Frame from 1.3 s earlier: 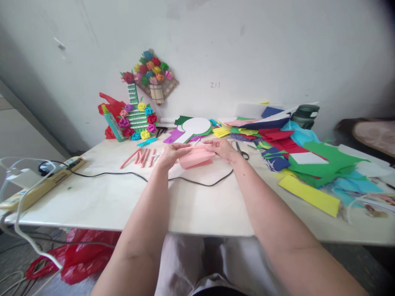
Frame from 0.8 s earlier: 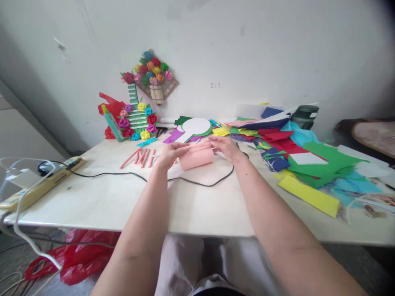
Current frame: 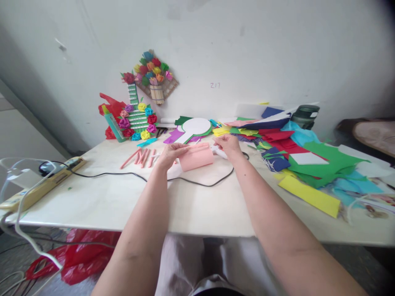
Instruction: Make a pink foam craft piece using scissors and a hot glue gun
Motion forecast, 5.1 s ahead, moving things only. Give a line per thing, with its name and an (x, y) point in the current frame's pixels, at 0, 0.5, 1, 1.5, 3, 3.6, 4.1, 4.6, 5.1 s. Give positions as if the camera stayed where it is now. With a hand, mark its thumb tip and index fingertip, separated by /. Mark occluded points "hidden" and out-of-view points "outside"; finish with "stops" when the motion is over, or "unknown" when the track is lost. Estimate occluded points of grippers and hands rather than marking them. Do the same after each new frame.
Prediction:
right hand: (213, 138)/(216, 142) (217, 134)/(218, 141) (199, 149)/(198, 150) (200, 151)/(199, 149) (205, 145)/(206, 143) (204, 148)/(202, 146) (204, 153)/(199, 150) (200, 149)/(205, 155) (198, 154)/(200, 156)

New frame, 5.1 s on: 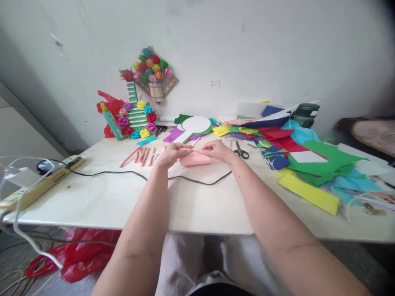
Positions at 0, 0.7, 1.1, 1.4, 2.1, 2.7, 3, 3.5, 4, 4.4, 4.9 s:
right hand: (199, 152)/(200, 154) (204, 147)/(202, 142) (205, 150)/(203, 145) (206, 150)/(204, 146) (204, 149)/(203, 145) (207, 146)/(207, 144) stops

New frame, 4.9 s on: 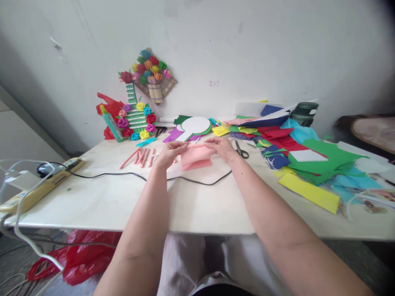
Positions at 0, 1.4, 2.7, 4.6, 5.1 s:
left hand: (187, 147)/(188, 145) (189, 148)/(187, 150) (192, 149)/(189, 152) (194, 152)/(194, 149) (193, 152)/(194, 149)
right hand: (205, 145)/(205, 142) (204, 145)/(204, 144) (197, 151)/(196, 150) unknown

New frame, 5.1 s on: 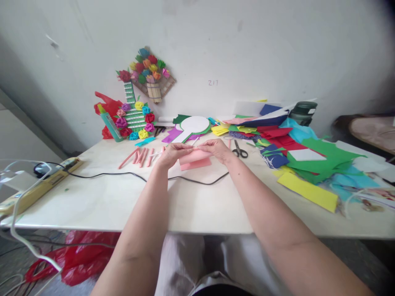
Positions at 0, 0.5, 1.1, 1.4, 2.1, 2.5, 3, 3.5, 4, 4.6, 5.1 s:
pink foam sheet: (194, 159) (195, 158) (196, 155) (196, 157) (195, 157) (196, 157) (195, 159) (196, 158) (196, 153) (186, 153) (188, 153)
left hand: (192, 151)/(193, 148) (191, 150)/(192, 147) (192, 149)/(191, 144) (194, 153)/(194, 150) (194, 151)/(194, 152) (191, 149)/(193, 148) (195, 153)/(194, 153) (195, 154)/(194, 154) (191, 149)/(188, 151) (181, 142)/(180, 145) (181, 142)/(180, 144)
right hand: (199, 149)/(198, 147) (198, 149)/(198, 147) (204, 144)/(204, 141) (202, 147)/(202, 144) (201, 148)/(200, 146) (201, 148)/(199, 146) (201, 150)/(198, 148) (201, 145)/(201, 145) (204, 139)/(204, 138) (190, 161)/(191, 164) (201, 154)/(201, 156)

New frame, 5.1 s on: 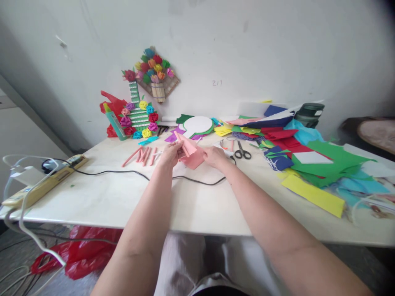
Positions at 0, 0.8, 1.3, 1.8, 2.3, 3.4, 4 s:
left hand: (184, 142)/(183, 143) (184, 141)/(183, 143) (188, 140)/(186, 143) (177, 136)/(178, 140) (186, 138)/(185, 141) (188, 141)/(188, 140) (181, 138)/(180, 138)
right hand: (204, 154)/(203, 156) (188, 157)/(197, 163) (189, 151)/(189, 156) (189, 156)/(188, 160) (191, 150)/(188, 156) (192, 150)/(189, 155) (209, 148)/(207, 150)

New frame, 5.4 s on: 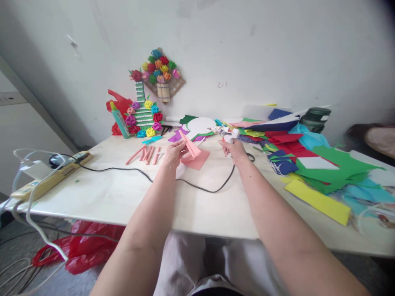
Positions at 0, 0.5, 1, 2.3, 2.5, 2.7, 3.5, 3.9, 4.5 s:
white hot glue gun: (227, 132) (218, 142) (215, 143) (216, 141) (216, 141) (217, 140) (219, 136) (219, 138) (217, 140)
left hand: (187, 142)/(187, 141) (189, 142)/(189, 141) (189, 142)/(189, 141) (192, 145)/(193, 143) (192, 145)/(194, 143) stops
right hand: (219, 141)/(223, 145) (212, 151)/(216, 156) (210, 151)/(217, 156) (210, 148)/(214, 151) (210, 148)/(214, 150) (210, 147)/(215, 149) (212, 143)/(218, 148) (212, 144)/(218, 148) (211, 147)/(215, 149)

